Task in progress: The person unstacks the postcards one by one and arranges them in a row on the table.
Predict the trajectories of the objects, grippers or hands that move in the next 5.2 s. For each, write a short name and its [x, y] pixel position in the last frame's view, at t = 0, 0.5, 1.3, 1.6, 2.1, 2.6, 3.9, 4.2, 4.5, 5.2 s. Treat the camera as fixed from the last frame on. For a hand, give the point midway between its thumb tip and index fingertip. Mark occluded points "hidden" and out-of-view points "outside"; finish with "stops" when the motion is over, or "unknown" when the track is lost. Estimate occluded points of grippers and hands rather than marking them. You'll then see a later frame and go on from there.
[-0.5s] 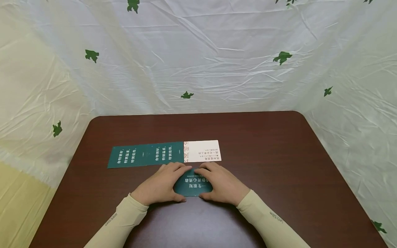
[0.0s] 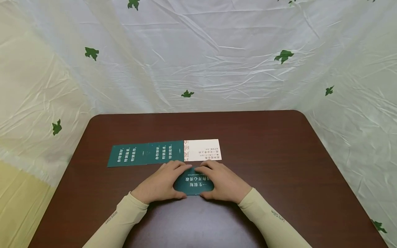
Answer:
teal postcard with two lines of white text: [196, 181] [196, 181] [212, 167] [227, 156] [238, 151] [240, 149] stops
left hand: [197, 180] [197, 179] [212, 164] [227, 154] [238, 148] [239, 149] [233, 147] [215, 152] [202, 165] [195, 181]
right hand: [204, 181] [204, 181] [220, 165] [235, 154] [246, 149] [248, 149] [243, 142] [224, 152] [211, 169] [206, 182]

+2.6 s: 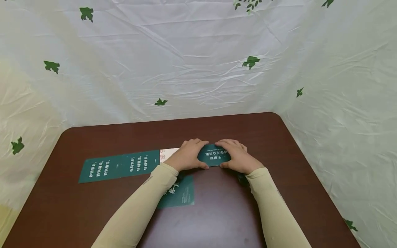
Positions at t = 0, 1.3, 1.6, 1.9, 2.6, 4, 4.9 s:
left hand: [215, 154] [208, 153] [189, 160] [176, 174] [170, 190] stops
right hand: [224, 153] [219, 147] [199, 159] [185, 177] [181, 190] stops

